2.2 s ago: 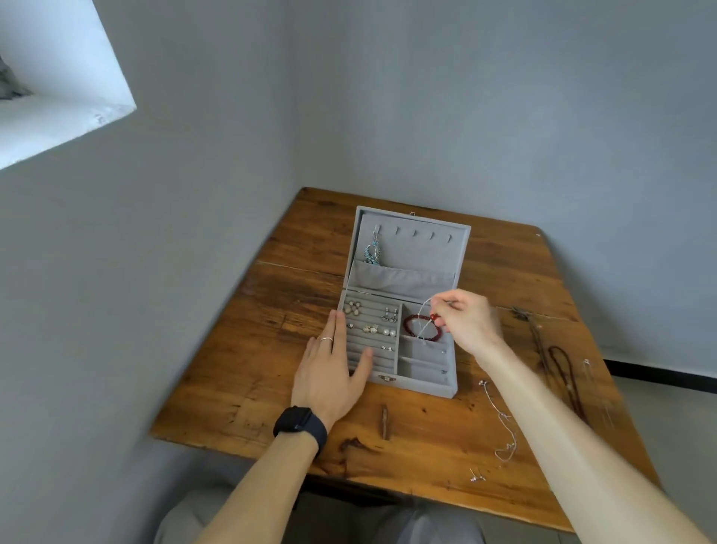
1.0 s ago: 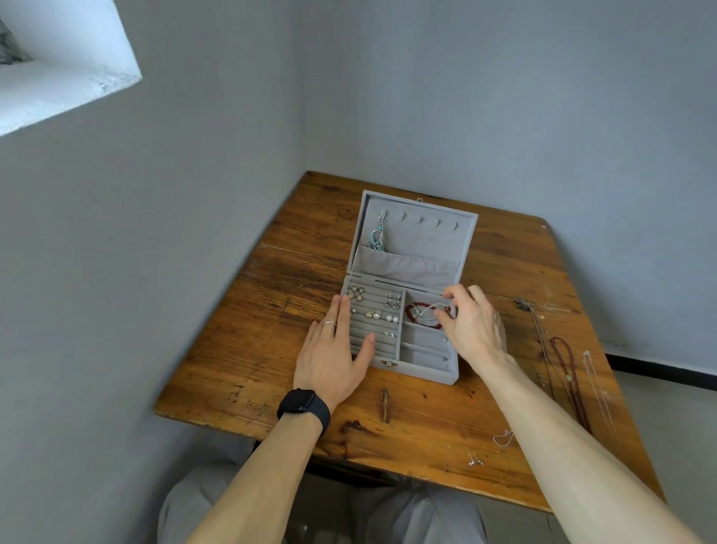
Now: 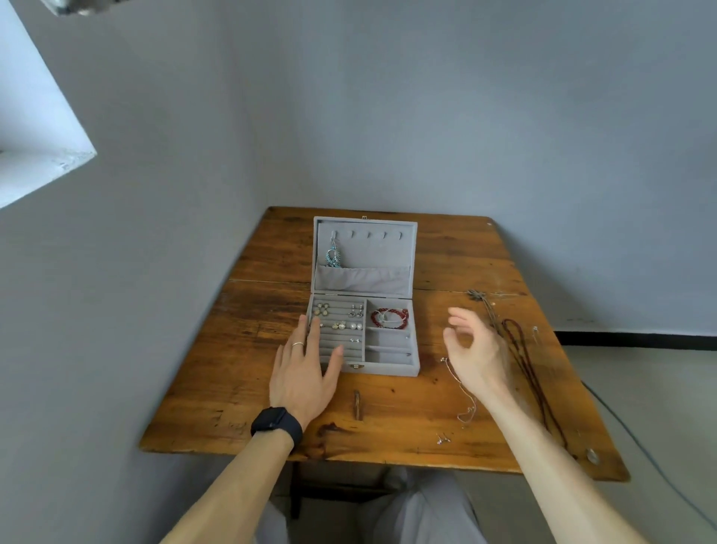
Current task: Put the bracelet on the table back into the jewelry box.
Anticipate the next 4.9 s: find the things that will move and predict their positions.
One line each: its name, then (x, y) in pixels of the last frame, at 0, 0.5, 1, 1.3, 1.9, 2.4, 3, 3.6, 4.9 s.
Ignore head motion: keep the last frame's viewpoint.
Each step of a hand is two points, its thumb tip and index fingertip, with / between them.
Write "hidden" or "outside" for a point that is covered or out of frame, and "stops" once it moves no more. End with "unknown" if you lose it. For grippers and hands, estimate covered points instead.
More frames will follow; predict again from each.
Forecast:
thin silver bracelet with beads: (450, 370) (450, 372) (451, 356) (448, 339) (387, 328) (383, 334) (384, 337) (388, 344) (388, 344)
fine silver necklace with small pendant: hidden hidden (506, 432) (506, 432) (506, 432) (506, 432) (506, 432) (506, 432) (499, 401)
left hand: (338, 348)/(314, 317) (343, 376)/(316, 337) (338, 374)/(317, 337) (338, 375)/(317, 338) (337, 373)/(317, 339) (338, 372)/(318, 339) (338, 374)/(320, 343) (340, 378)/(315, 343) (473, 374)/(476, 353)
right hand: (448, 331)/(449, 310) (454, 374)/(457, 365) (457, 345)/(452, 345) (448, 327)/(437, 325) (392, 324)/(381, 325) (387, 334)/(381, 331) (394, 343)/(396, 343) (417, 366)/(412, 349) (503, 395)/(496, 396)

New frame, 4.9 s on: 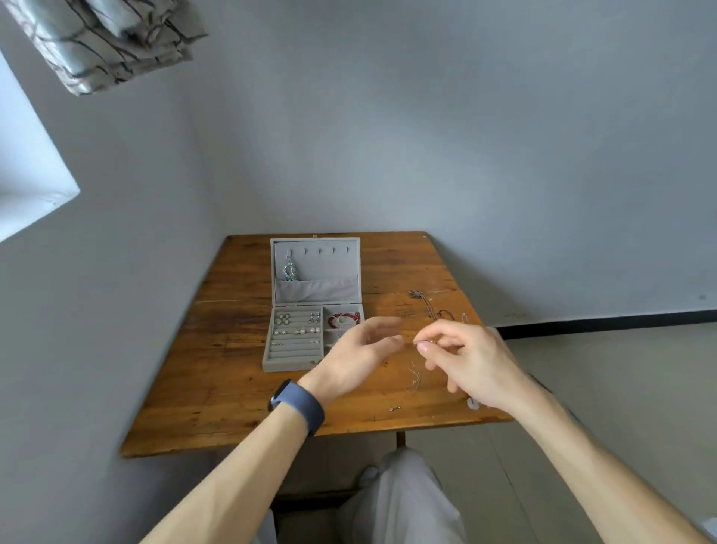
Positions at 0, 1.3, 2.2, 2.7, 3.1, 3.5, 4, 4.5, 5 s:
fine silver necklace with small pendant: (416, 345) (323, 277) (308, 255) (308, 251) (305, 254) (305, 250) (305, 256) (302, 257) (304, 264)
left hand: (400, 335)/(404, 322) (274, 247)/(281, 259) (298, 226)/(300, 229) (303, 237)/(304, 241) (300, 242)/(300, 244) (299, 246)/(289, 253) (299, 247)/(289, 243) (294, 244)/(290, 242) (287, 248)/(290, 229)
right hand: (420, 343)/(415, 345) (369, 286)/(362, 283) (319, 276)/(319, 284) (312, 253)/(311, 254) (307, 253)/(304, 255) (311, 245)/(313, 247) (314, 256)/(316, 257) (310, 252)/(314, 252) (321, 287)/(320, 276)

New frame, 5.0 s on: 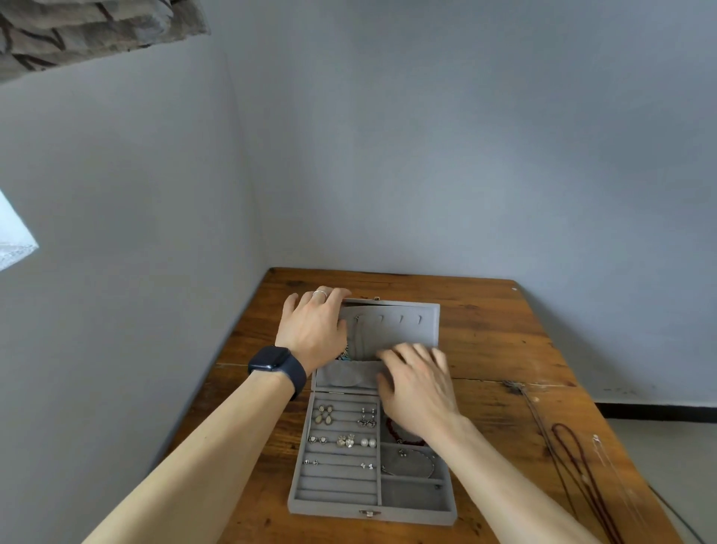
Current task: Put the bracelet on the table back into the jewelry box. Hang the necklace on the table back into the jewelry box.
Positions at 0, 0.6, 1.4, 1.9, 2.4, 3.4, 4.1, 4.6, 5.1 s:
gray cord necklace with round pendant: (549, 449) (549, 449) (563, 504) (562, 473) (582, 466) (330, 384) (331, 332) (365, 304) (389, 326)
left hand: (339, 315)/(346, 286) (370, 446)/(374, 382) outside/(377, 533) outside/(384, 533) (624, 451)/(661, 480) (228, 350)/(252, 366) (244, 278)/(266, 289) (355, 264)/(369, 280) (372, 318)/(371, 321)
right hand: (382, 375)/(381, 355) (457, 497)/(449, 461) outside outside outside (464, 445)/(456, 442) (390, 358)/(382, 356) (371, 318)/(371, 316) (411, 316)/(405, 316)

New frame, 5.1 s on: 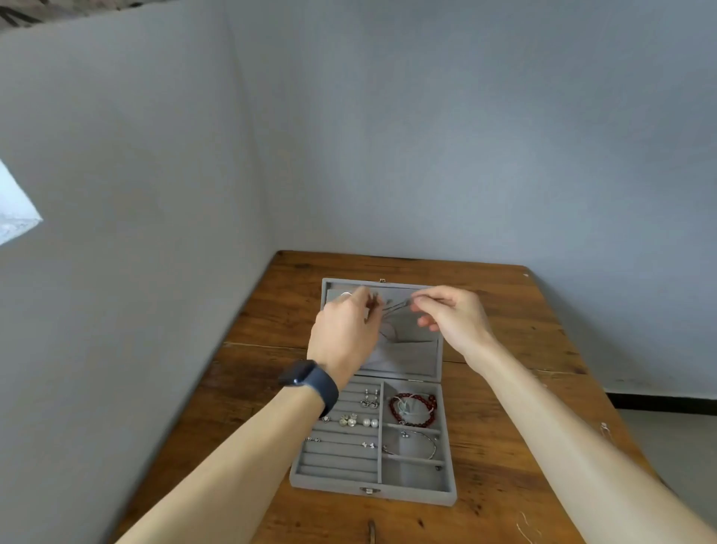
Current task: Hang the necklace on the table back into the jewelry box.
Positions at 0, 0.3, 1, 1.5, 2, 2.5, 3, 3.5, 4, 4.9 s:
gray cord necklace with round pendant: (394, 308) (398, 317) (381, 305) (389, 320) (391, 324) (386, 324) stops
dark red beaded necklace: (587, 454) (587, 454) (587, 454) (587, 454) (587, 454) (587, 454) (587, 454) (587, 454) (587, 454) outside
left hand: (377, 300)/(375, 302) (359, 321)/(372, 305) (373, 342)/(372, 344) (360, 339)/(367, 332) (370, 351)/(378, 338) (337, 319)/(306, 276) (329, 328)/(316, 301) (317, 378)/(308, 339) outside/(345, 488) outside/(343, 511)
right hand: (417, 299)/(410, 298) (412, 300)/(405, 307) (394, 296)/(394, 298) (408, 348)/(406, 332) (405, 362)/(400, 348) (396, 351)/(398, 326) (394, 359)/(393, 337) (437, 424)/(430, 394) outside outside

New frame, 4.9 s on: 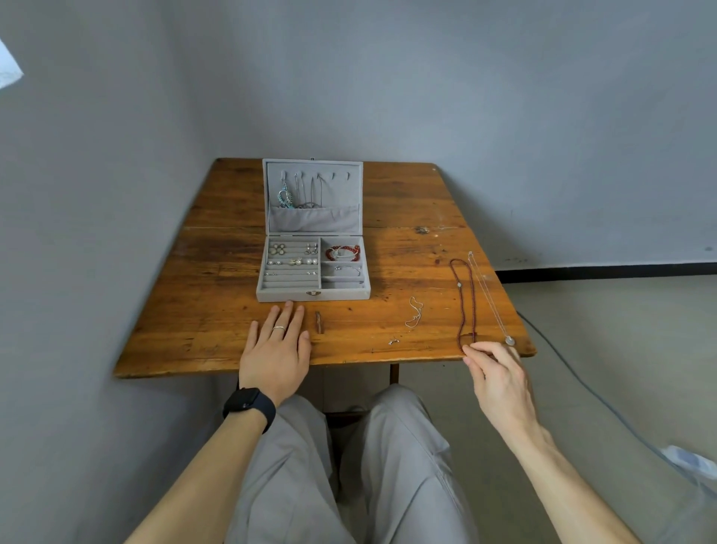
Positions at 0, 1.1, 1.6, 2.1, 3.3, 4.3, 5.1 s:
dark red beaded necklace: (465, 305) (555, 412) (469, 343) (352, 214) (325, 139) (339, 151) (337, 154)
left hand: (304, 331)/(297, 306) (483, 342)/(489, 352) (385, 259)/(384, 267) (287, 152)/(288, 159) (317, 65)/(326, 65) (344, 97)/(352, 93) (324, 104)/(335, 107)
right hand: (474, 366)/(473, 350) (530, 468)/(534, 456) (517, 414)/(519, 405) (414, 283)/(414, 276) (345, 195)/(343, 195) (342, 202)/(337, 203) (354, 154)/(350, 155)

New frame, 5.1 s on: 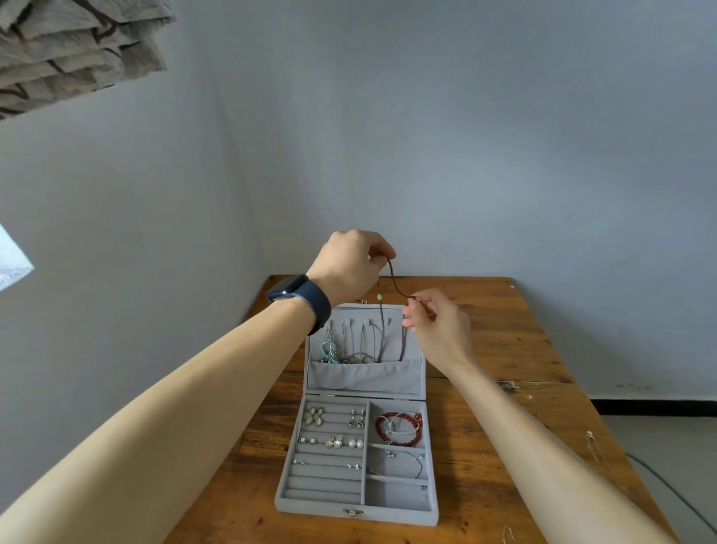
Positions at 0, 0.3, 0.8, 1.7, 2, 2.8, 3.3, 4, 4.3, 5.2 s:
dark red beaded necklace: (393, 308) (381, 335) (388, 341) (386, 338) (387, 340) (378, 343) stops
silver chain necklace with oval pendant: (599, 454) (599, 454) (599, 454) (599, 454) (599, 454) (599, 454) (599, 454) (599, 454) (599, 454) (598, 491)
left hand: (377, 252)/(392, 254) (368, 292)/(383, 300) (368, 299)/(377, 300) (378, 307)/(381, 306) (381, 310)/(380, 287) (381, 323)/(380, 297) (378, 317)/(380, 293) (357, 523)/(361, 467) outside outside
right hand: (415, 301)/(409, 301) (403, 338)/(402, 356) (413, 331)/(406, 327) (393, 316)/(394, 322) (397, 315)/(399, 322) (394, 381)/(379, 361) (414, 391)/(397, 371) outside/(449, 506) outside outside

